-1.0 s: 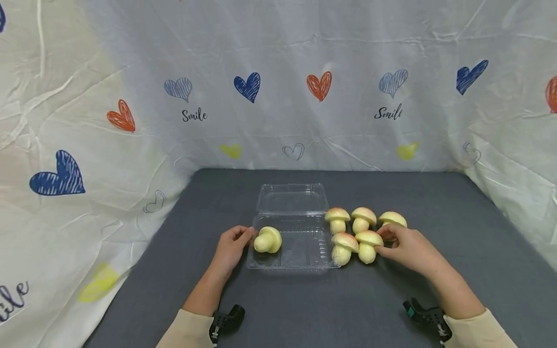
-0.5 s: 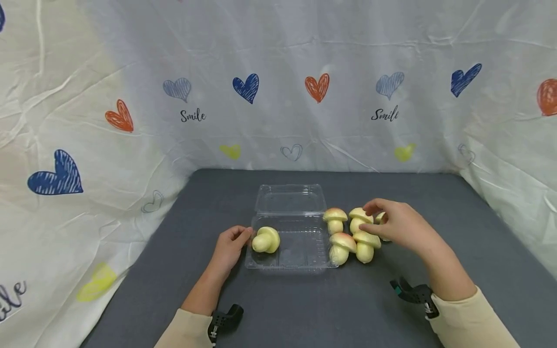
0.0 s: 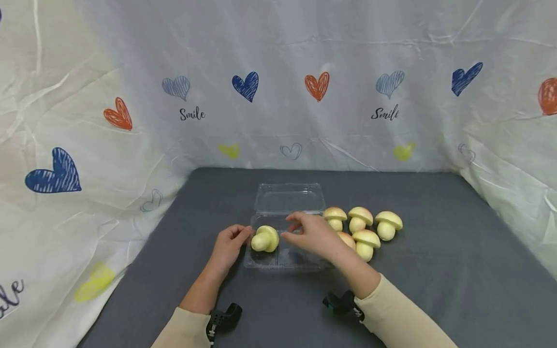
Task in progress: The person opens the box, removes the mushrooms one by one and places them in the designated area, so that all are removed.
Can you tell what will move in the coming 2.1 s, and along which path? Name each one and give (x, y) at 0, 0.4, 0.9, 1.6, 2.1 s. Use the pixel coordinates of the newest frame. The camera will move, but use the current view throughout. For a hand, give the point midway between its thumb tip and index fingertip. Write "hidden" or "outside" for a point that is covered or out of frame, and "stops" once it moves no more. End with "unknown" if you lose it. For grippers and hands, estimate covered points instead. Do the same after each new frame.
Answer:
pale yellow toy mushroom: (265, 240) (264, 243) (280, 241) (344, 231) (391, 243)
right hand: (282, 229) (270, 238) (284, 232) (347, 224) (390, 235)

